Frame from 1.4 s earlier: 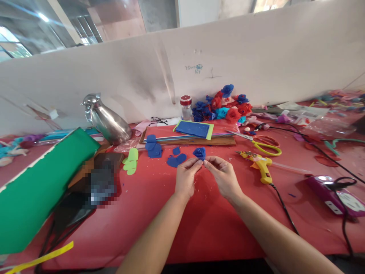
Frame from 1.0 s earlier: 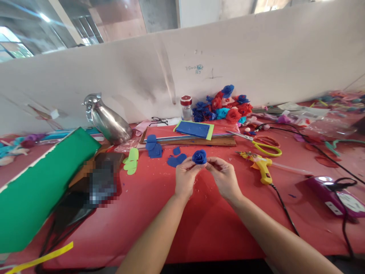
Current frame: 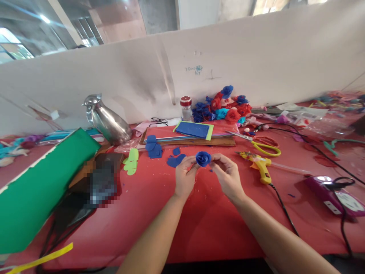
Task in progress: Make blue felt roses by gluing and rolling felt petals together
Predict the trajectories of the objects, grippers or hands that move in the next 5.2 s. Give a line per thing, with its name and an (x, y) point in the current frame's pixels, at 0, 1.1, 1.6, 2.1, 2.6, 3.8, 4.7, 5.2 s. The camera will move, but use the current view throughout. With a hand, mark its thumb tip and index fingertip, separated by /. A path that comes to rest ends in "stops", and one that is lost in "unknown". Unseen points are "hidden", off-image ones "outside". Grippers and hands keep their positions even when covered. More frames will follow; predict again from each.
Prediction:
blue felt rose: (203, 159) (204, 160) (203, 160) (203, 160) (202, 160) (198, 153) (190, 148) (189, 147)
left hand: (202, 162)/(204, 161) (198, 161)/(202, 164) (197, 161)/(201, 162) (198, 162)/(200, 162) (198, 163)/(200, 163) (203, 163)/(201, 165) (194, 156)/(193, 156) (192, 156)/(191, 154)
right hand: (210, 162)/(208, 163) (214, 159)/(213, 163) (213, 160)/(213, 165) (213, 161)/(211, 165) (212, 160)/(211, 165) (199, 167)/(195, 168) (256, 164)/(261, 165) (251, 168)/(254, 169)

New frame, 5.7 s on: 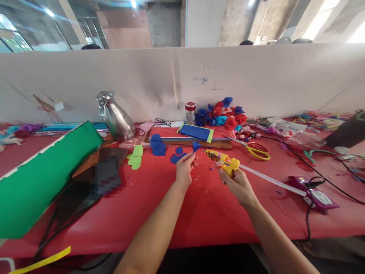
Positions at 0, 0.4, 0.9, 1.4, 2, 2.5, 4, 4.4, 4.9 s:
blue felt rose: (196, 146) (200, 148) (200, 149) (201, 149) (202, 149) (202, 149) (161, 137) (157, 141) (168, 143)
yellow hot glue gun: (226, 164) (222, 164) (223, 164) (223, 164) (223, 163) (222, 162) (247, 165) stops
left hand: (196, 154)/(194, 153) (197, 156)/(197, 154) (196, 157)/(197, 154) (196, 157)/(196, 154) (196, 157)/(198, 154) (196, 158)/(197, 154) (166, 144)/(163, 144) (162, 145)/(160, 148) (170, 149)/(167, 151)

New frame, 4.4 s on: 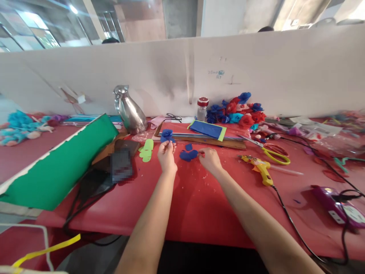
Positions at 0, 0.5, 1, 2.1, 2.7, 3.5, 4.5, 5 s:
blue felt rose: (168, 135) (178, 138) (193, 137) (187, 140) (201, 141) (210, 145) (203, 142) (208, 142)
blue felt petal: (189, 147) (188, 143) (206, 150) (212, 151) (212, 149) (216, 150) hidden hidden
left hand: (173, 140)/(170, 142) (179, 145)/(177, 146) (194, 144)/(191, 146) (190, 146)/(190, 147) (199, 149)/(198, 146) (204, 155)/(208, 152) (204, 151)/(201, 151) (204, 149)/(201, 147)
right hand: (200, 154)/(197, 152) (191, 146)/(190, 146) (207, 150)/(206, 150) (210, 152)/(209, 151) (211, 150)/(211, 150) (212, 150)/(211, 150) (203, 154)/(201, 154) (205, 153)/(206, 155)

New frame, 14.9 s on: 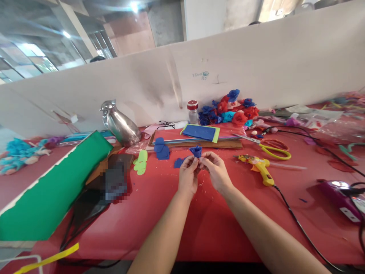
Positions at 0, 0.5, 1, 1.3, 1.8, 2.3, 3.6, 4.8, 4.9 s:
blue felt rose: (196, 151) (197, 151) (198, 158) (198, 158) (197, 150) (194, 150) (216, 166) stops
yellow hot glue gun: (262, 166) (262, 166) (262, 166) (262, 166) (257, 162) (260, 160) (237, 180) (236, 180) (234, 182)
left hand: (199, 158)/(196, 160) (200, 158)/(197, 159) (200, 161)/(198, 163) (201, 161)/(199, 163) (200, 159)/(197, 159) (197, 158)/(195, 157) (207, 172)/(212, 170) stops
right hand: (200, 159)/(202, 159) (201, 158)/(204, 159) (203, 161)/(204, 161) (203, 161)/(205, 161) (256, 163)/(260, 161) (250, 170)/(255, 170) (232, 186)/(241, 199) (231, 187)/(241, 199) (229, 188)/(240, 199)

